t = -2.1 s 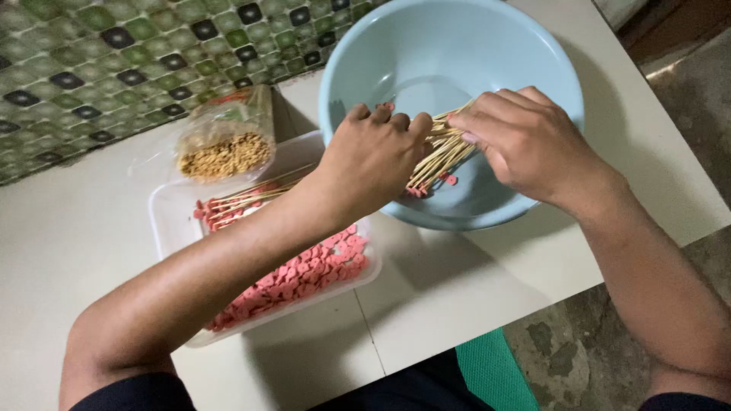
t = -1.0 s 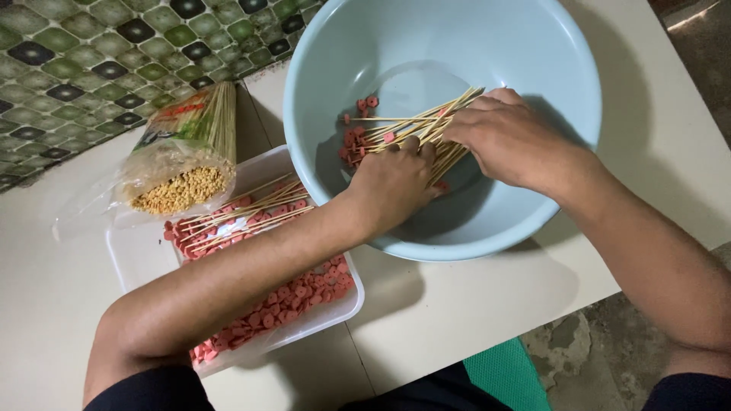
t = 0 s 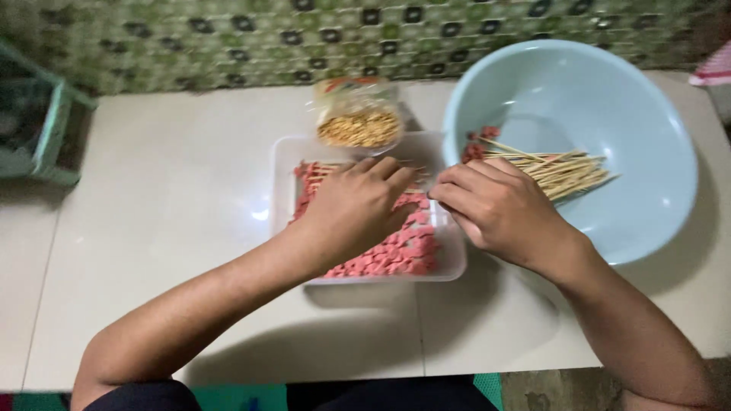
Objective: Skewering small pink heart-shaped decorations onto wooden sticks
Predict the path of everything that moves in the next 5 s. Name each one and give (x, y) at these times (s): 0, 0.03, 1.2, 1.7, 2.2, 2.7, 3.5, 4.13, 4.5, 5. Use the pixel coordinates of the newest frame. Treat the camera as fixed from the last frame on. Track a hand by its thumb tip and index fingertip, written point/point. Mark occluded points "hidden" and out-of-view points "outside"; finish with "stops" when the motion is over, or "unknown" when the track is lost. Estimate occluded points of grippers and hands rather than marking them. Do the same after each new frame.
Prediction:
bunch of pink-tipped skewers: (354, 175) (354, 175) (350, 181) (352, 180) (340, 171) (448, 156) (526, 176) (537, 177) (530, 180) (537, 180)
left hand: (408, 212)/(408, 180) (397, 213)/(395, 185) (323, 197)/(334, 185) (330, 192)/(334, 192) (311, 185)/(319, 185) (424, 155)/(429, 152) (495, 175)/(494, 185) (503, 169)/(512, 170) (493, 173)/(502, 174) (508, 188)/(519, 165)
right hand: (447, 210)/(439, 199) (437, 212)/(429, 201) (367, 198)/(363, 190) (368, 197)/(364, 189) (357, 188)/(358, 180) (484, 166)/(473, 153) (546, 202)/(530, 185) (570, 193)/(560, 184) (568, 193)/(557, 186) (575, 180)/(563, 169)

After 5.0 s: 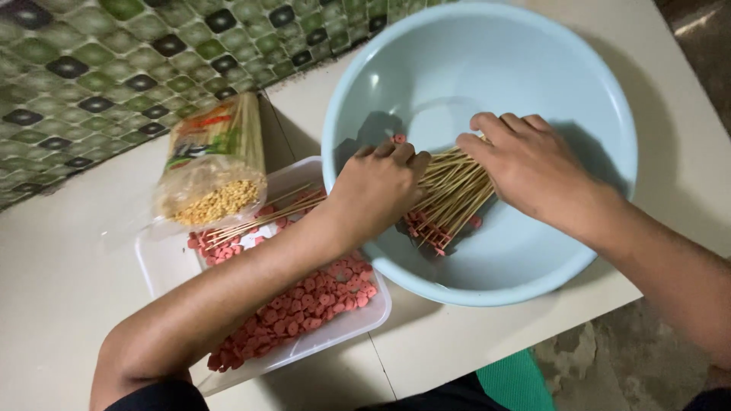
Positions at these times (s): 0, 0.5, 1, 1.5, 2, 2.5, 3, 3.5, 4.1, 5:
bunch of pink-tipped skewers: (263, 219) (263, 219) (263, 219) (263, 210) (265, 224) (276, 233) (277, 235) (264, 236) (291, 250) (466, 118)
left hand: (417, 189)/(421, 158) (323, 262)/(312, 227) (202, 296)/(200, 273) (233, 250)/(235, 222) (229, 247)/(234, 231) (226, 261)/(235, 246) (234, 257)/(243, 243) (217, 272)/(230, 254) (257, 280)/(264, 264) (435, 133)/(450, 117)
right hand: (487, 157)/(470, 148) (352, 257)/(310, 257) (249, 285)/(229, 272) (274, 245)/(252, 223) (271, 255)/(252, 234) (290, 245)/(283, 229) (294, 246)/(282, 230) (279, 242)/(274, 232) (312, 263)/(298, 248) (497, 119)/(484, 110)

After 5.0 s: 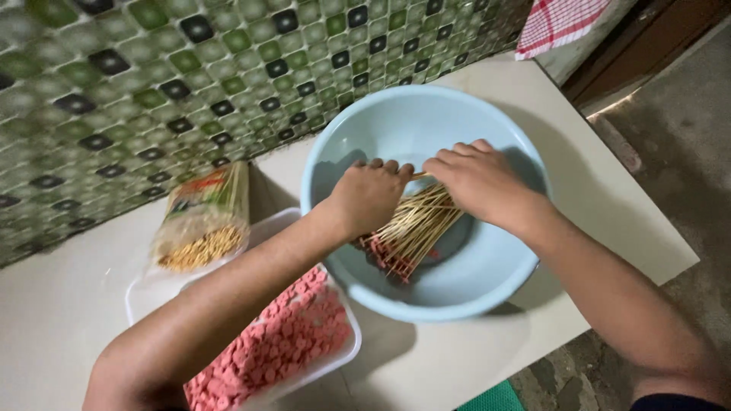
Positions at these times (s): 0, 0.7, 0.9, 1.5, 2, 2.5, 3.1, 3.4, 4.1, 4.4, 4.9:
bag of wooden skewers: (206, 217) (206, 217) (206, 217) (206, 217) (206, 217) (218, 206) (197, 199) (208, 201) (215, 200) (212, 200) (208, 208)
bunch of pink-tipped skewers: (417, 176) (405, 187) (408, 190) hidden hidden hidden hidden hidden hidden hidden hidden
left hand: (393, 188)/(405, 175) (388, 198)/(393, 180) (392, 210)/(394, 182) (300, 299)/(300, 277) (158, 329)/(153, 320) (183, 244)/(154, 203) (153, 226)/(119, 187) (169, 233)/(136, 193) (169, 233)/(143, 195) (164, 233)/(133, 195) (161, 249)/(150, 251)
right hand: (441, 176)/(430, 170) (431, 179)/(420, 175) (433, 177)/(426, 173) (323, 267)/(312, 254) (198, 302)/(187, 287) (208, 245)/(204, 241) (203, 237)/(189, 232) (202, 226)/(195, 236) (210, 232)/(194, 229) (200, 225)/(189, 227) (173, 240)/(162, 241)

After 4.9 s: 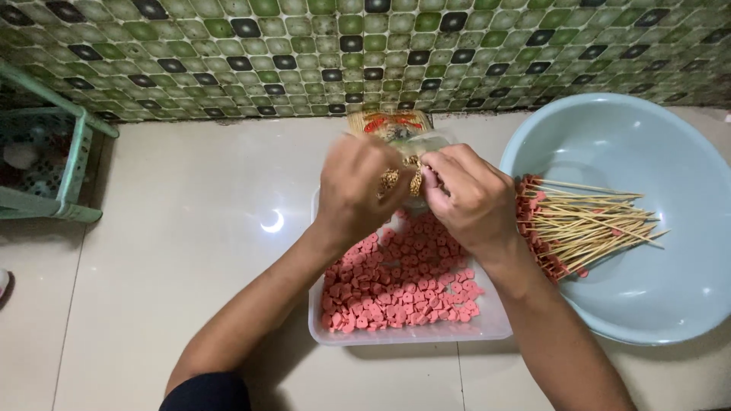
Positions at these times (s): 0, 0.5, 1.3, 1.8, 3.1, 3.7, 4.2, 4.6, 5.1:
bunch of plain wooden skewers: (415, 174) (430, 177) (434, 186) (438, 198) (460, 258) (421, 275) (408, 272) (414, 265) (428, 253)
left hand: (406, 167)/(404, 165) (425, 174)/(433, 157) (435, 195)/(450, 187) (439, 209)/(457, 204) (397, 269)/(409, 254) (374, 276)/(373, 267) (404, 264)/(387, 259) (395, 260)/(411, 248) (380, 267)/(390, 264)
right hand: (427, 164)/(423, 161) (427, 177)/(422, 174) (437, 173)/(422, 162) (425, 181)/(417, 169) (443, 272)/(431, 257) (438, 280)/(421, 272) (418, 282)/(405, 263) (423, 282)/(428, 276) (430, 268)/(431, 276)

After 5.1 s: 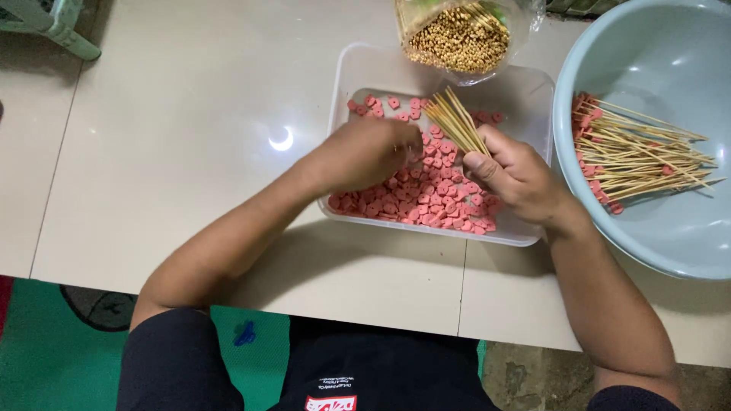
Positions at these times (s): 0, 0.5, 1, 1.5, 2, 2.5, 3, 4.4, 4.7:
bunch of plain wooden skewers: (468, 135) (441, 150) (447, 147) (468, 128) (479, 127) (478, 126) (481, 121) (451, 99) (446, 95)
pink heart decoration: hidden hidden (408, 178) (422, 114) (421, 83) (422, 85) (431, 99) (386, 95) hidden
single wooden skewer: hidden hidden hidden hidden (454, 123) (455, 126) (459, 130) (436, 108) (424, 88)
left hand: (407, 148)/(418, 151) (404, 192)/(408, 185) (399, 186)/(402, 175) (428, 131)/(432, 122) (415, 85)/(417, 78) (420, 89)/(417, 88) (425, 103)/(418, 83) (401, 106)/(396, 101) (397, 89)/(391, 84)
right hand: (467, 151)/(465, 164) (449, 167)/(437, 157) (455, 161)/(438, 156) (461, 150)/(447, 139) (470, 147)/(469, 135) (470, 147)/(472, 137) (472, 143)/(472, 138) (466, 122)/(466, 130) (453, 123)/(457, 135)

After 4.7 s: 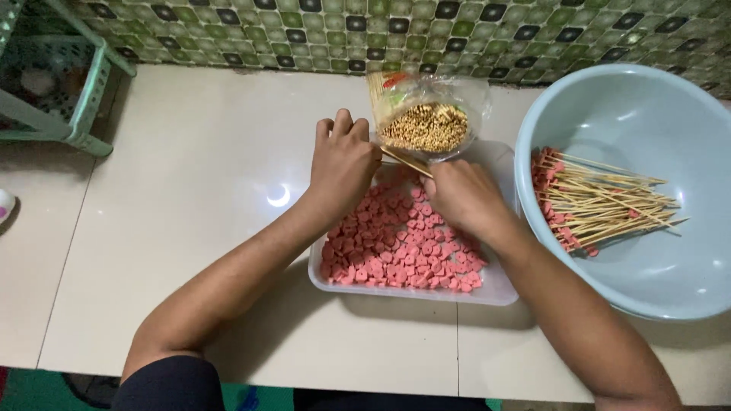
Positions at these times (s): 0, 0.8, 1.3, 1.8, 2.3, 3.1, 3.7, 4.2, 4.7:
bunch of plain wooden skewers: (420, 167) (417, 191) (423, 212) (424, 203) (439, 190) (455, 196) (454, 197) (454, 196) (450, 190)
single wooden skewer: (400, 163) (408, 169) (414, 174) stops
pink heart decoration: hidden hidden hidden hidden (410, 222) (393, 164) (400, 172) (407, 179) (417, 190)
left hand: (377, 165)/(371, 161) (367, 212)/(354, 204) (381, 233)/(391, 226) (383, 242)/(392, 230) (405, 235)/(411, 225) (388, 161)/(399, 150) (394, 166)/(404, 156) (403, 175)/(412, 164) (409, 197)/(410, 193)
right hand: (429, 191)/(434, 200) (427, 210)/(424, 204) (435, 232)/(431, 226) (431, 226)/(423, 221) (445, 208)/(437, 207) (448, 215)/(446, 202) (446, 217)/(440, 206) (448, 213)/(441, 206) (449, 205)/(444, 210)

